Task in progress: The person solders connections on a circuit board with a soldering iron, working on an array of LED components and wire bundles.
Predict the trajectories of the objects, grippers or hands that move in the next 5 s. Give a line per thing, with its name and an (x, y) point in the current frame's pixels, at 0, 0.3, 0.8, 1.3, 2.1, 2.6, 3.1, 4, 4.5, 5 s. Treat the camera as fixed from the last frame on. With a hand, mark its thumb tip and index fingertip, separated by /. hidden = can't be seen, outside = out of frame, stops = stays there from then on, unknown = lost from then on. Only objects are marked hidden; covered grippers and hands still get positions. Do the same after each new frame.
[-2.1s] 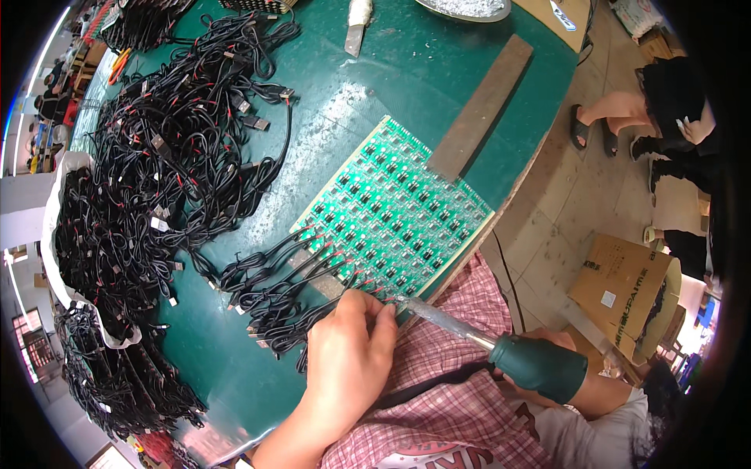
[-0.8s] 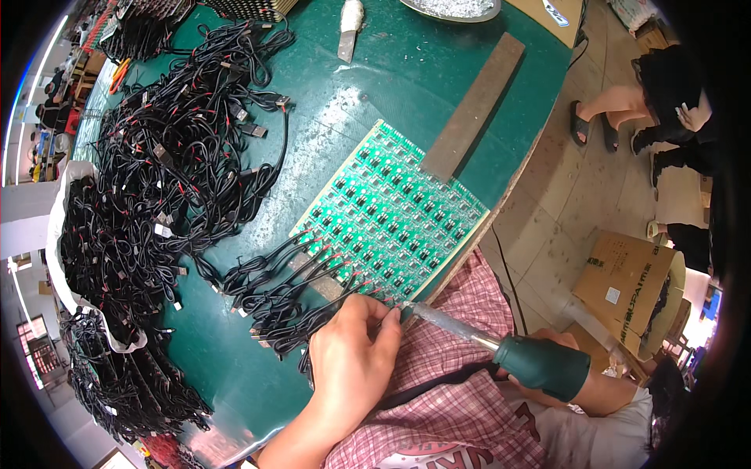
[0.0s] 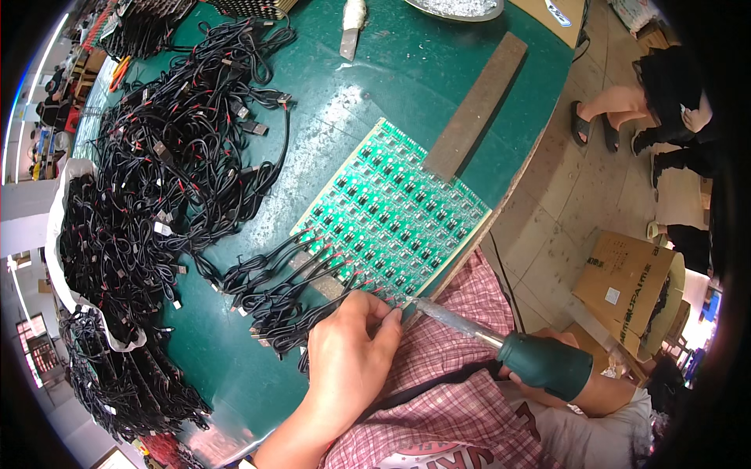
green soldering gun: (530, 356) (535, 333) (504, 208) (514, 217) (509, 248) (498, 303) (493, 276) (487, 315) (496, 308) (504, 314)
green circuit board panel: (391, 216) (391, 216) (385, 242) (393, 232) stops
black coiled USB cable: hidden hidden hidden (258, 116) (280, 282) (242, 305) stops
left hand: (390, 314)/(380, 319) (391, 336)/(376, 321) (360, 326)/(306, 278) (302, 148)/(278, 127) (287, 268)/(283, 266) (326, 245)/(321, 249) (330, 263)/(324, 259) (328, 245)/(320, 250) (329, 245)/(321, 249) (331, 246)/(324, 244)
right hand: (504, 389)/(507, 353) (503, 368)/(499, 341) (467, 280)/(460, 232) (475, 281)/(475, 242) (468, 304)/(454, 290) (474, 323)/(463, 314) (456, 325)/(444, 307) (472, 335)/(459, 318) (475, 333)/(466, 325) (482, 337)/(472, 322)

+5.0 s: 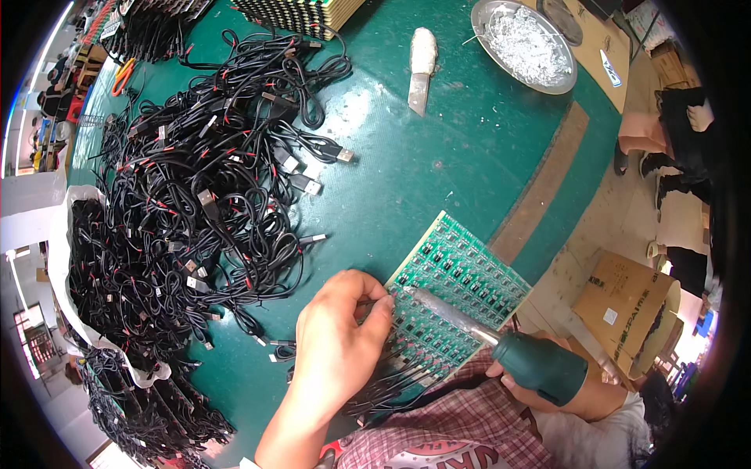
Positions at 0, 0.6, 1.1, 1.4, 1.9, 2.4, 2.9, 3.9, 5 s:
green soldering gun: (524, 358) (517, 362) (523, 356) (519, 360) (521, 357) (540, 338) (533, 343) (525, 359) (518, 362)
black coiled USB cable: (287, 352) (284, 344) (283, 342) (284, 342) (282, 343) (290, 341) (300, 338) stops
black coiled USB cable: hidden hidden hidden hidden hidden hidden (187, 265) (418, 360) (422, 360)
left hand: (381, 302)/(374, 301) (386, 303)/(373, 295) (387, 302)/(374, 295) (385, 302)/(373, 296) (385, 303)/(373, 296) (326, 340)/(304, 321) (104, 295)/(103, 260) (389, 306)/(379, 313) (389, 306)/(377, 315)

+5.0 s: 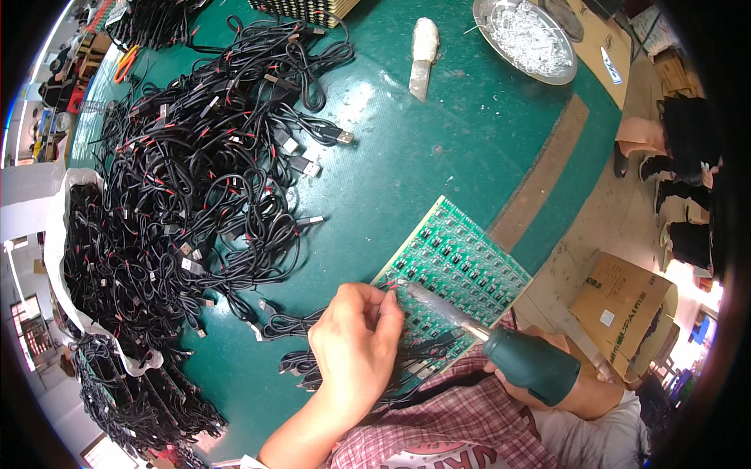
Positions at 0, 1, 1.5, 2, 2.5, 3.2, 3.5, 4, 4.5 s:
green soldering gun: (516, 356) (525, 356) (530, 354) (540, 323) (530, 294) (536, 285) (548, 295) (529, 345) (529, 355)
black coiled USB cable: (419, 351) (424, 351) (425, 350) (425, 350) (368, 367) (329, 336) (329, 336) hidden hidden
black coiled USB cable: hidden hidden hidden hidden hidden (267, 253) (172, 342) (317, 374) (314, 377)
right hand: (498, 373)/(494, 362) (506, 376)/(501, 371) (497, 389)/(495, 367) (496, 366)/(490, 349) (493, 338)/(490, 286) (497, 326)/(500, 300) (508, 338)/(514, 311) (500, 375)/(492, 355) (506, 373)/(501, 365)

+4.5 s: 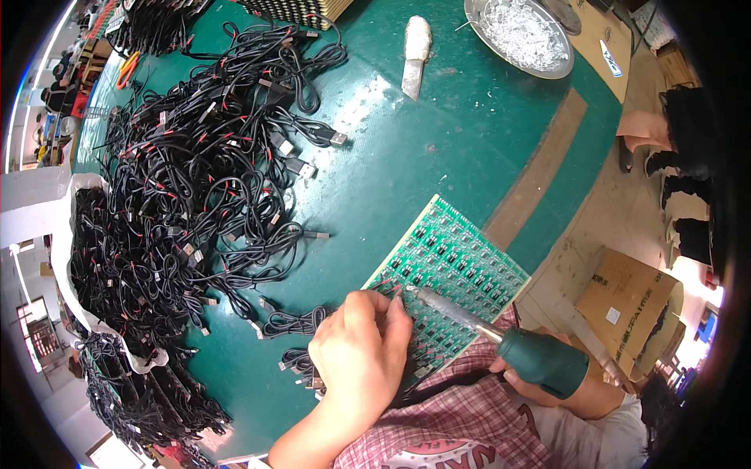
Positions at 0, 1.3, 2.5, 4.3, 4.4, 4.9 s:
green soldering gun: (529, 354) (522, 356) (533, 352) (530, 358) (533, 350) (524, 296)
black coiled USB cable: (312, 374) (317, 371) (378, 373) hidden (390, 373) (372, 339)
left hand: (396, 303)/(379, 309) (397, 295)/(382, 307) (383, 293)/(377, 290) unknown
right hand: (506, 372)/(500, 364) (502, 378)/(499, 361) (502, 382)/(495, 366) (509, 374)/(503, 370) (505, 374)/(498, 361) (486, 342)/(475, 301)

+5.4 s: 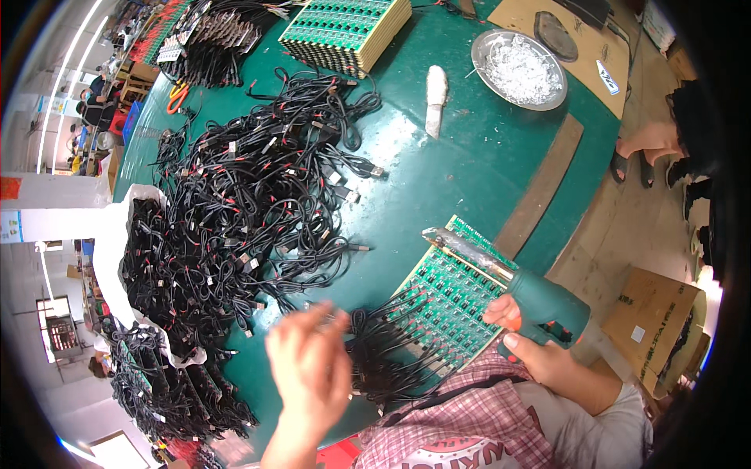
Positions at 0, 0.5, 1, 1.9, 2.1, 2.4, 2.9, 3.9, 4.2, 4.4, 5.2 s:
green soldering gun: (537, 300) (541, 296) (548, 292) (545, 320) (547, 348) (551, 365) (543, 371) (648, 203) (564, 345) (558, 353) (550, 371)
black coiled USB cable: hidden (385, 236) (384, 190) (350, 355) (349, 353) (342, 350) stops
left hand: (331, 340)/(339, 316) (372, 259)/(370, 232) (396, 202)/(373, 181) (416, 314)/(410, 312) (427, 316)/(416, 317) (426, 313)/(415, 320) (427, 313)/(415, 319) (426, 311)/(415, 315) (426, 304)/(418, 313) (423, 302)/(414, 308) (432, 316)/(422, 317)
right hand: (505, 339)/(499, 305) (508, 335)/(509, 310) (511, 327)/(508, 298) (515, 356)/(508, 336) (517, 379)/(511, 363) (529, 382)/(525, 372) (527, 383)/(521, 373) (595, 247)/(599, 218) (539, 376)/(537, 365) (533, 388)/(525, 377) (527, 404)/(529, 374)

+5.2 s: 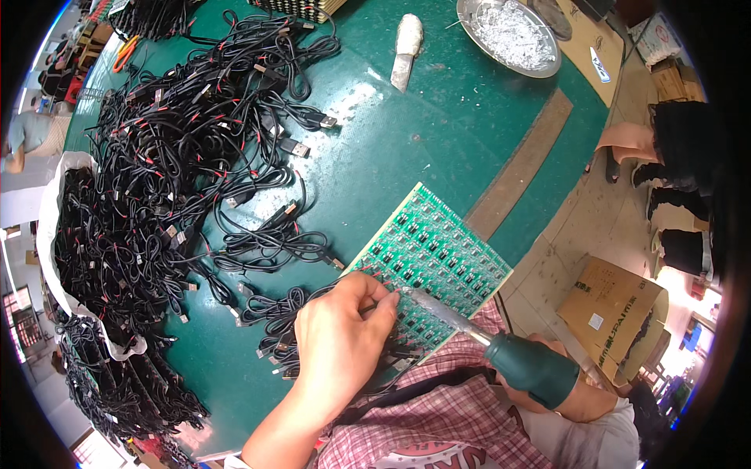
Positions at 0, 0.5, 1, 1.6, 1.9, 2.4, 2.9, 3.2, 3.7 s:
green soldering gun: (518, 361) (533, 339) (529, 284) (520, 281) (528, 282) (523, 341) (519, 358) (516, 360) (520, 355)
black coiled USB cable: hidden hidden hidden (210, 211) (118, 264) (297, 361) stops
left hand: (387, 300)/(375, 302) (390, 298)/(376, 303) (339, 359)/(348, 328) (188, 183)/(186, 168) (43, 283)/(43, 237) (384, 305)/(373, 308) stops
right hand: (493, 395)/(495, 364) (498, 372)/(494, 360) (492, 334)/(492, 298) (483, 327)/(480, 288) (492, 331)/(490, 298) (498, 372)/(492, 360) (506, 374)/(498, 374) (500, 375)/(492, 368) (501, 381)/(496, 373)

